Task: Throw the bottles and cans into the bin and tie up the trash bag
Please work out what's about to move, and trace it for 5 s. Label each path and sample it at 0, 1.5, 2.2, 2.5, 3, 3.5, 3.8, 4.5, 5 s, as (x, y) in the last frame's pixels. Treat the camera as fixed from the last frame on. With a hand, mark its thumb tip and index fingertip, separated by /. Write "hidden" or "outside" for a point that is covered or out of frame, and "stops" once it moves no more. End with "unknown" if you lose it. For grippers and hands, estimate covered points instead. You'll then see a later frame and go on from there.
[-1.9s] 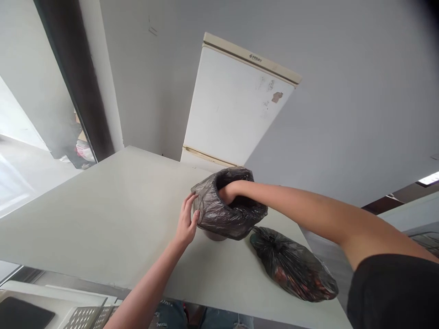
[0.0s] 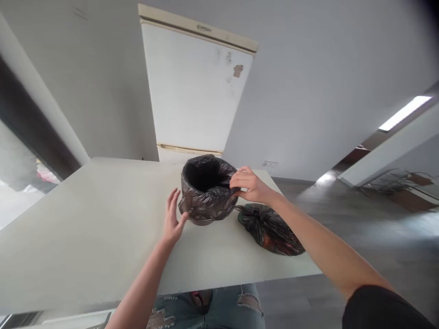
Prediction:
small bin with black liner: (209, 190) (273, 173) stops
black trash bag: (270, 229) (270, 229) (279, 229) (262, 221) (209, 201) (209, 200) (210, 195) (213, 194) (212, 192)
left hand: (187, 210)/(180, 192) (180, 203)/(183, 206) (182, 202)/(185, 206) (183, 202)/(186, 202) (183, 202)/(188, 198) (192, 208)/(192, 211) (201, 208)/(201, 209) (199, 201)/(202, 200) (193, 196)/(197, 192)
right hand: (230, 194)/(229, 192) (285, 177)/(289, 168) (314, 222)/(303, 218) (290, 211)/(283, 209) (231, 177)/(222, 182) (230, 184)/(228, 190) (213, 191)/(212, 194) (214, 204)/(214, 204) (221, 202)/(219, 198)

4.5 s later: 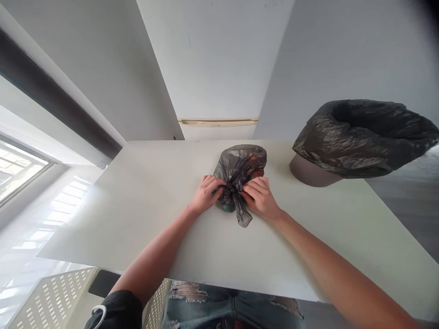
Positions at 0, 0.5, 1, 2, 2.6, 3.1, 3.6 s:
black trash bag: (240, 176) (239, 175) (237, 175) (227, 181) (233, 179) (227, 180) (231, 179)
left hand: (221, 186)/(225, 186) (211, 183)/(217, 176) (212, 180)/(214, 180) (184, 170)/(186, 169) (189, 182)/(194, 180) (176, 167)/(178, 169) (178, 170)/(183, 175)
right hand: (241, 191)/(240, 191) (249, 189)/(247, 185) (249, 188)/(243, 190) (243, 227)/(245, 232) (246, 218)/(247, 225) (245, 209)/(249, 216) (265, 199)/(249, 184)

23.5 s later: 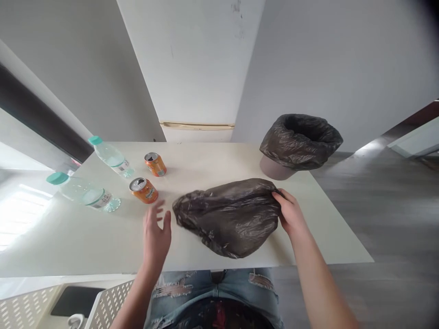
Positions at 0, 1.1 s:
black trash bag: (230, 218) (229, 228)
left hand: (169, 213)/(165, 204) (187, 215)/(180, 221)
right hand: (270, 192)/(271, 195) (274, 208)/(268, 207)

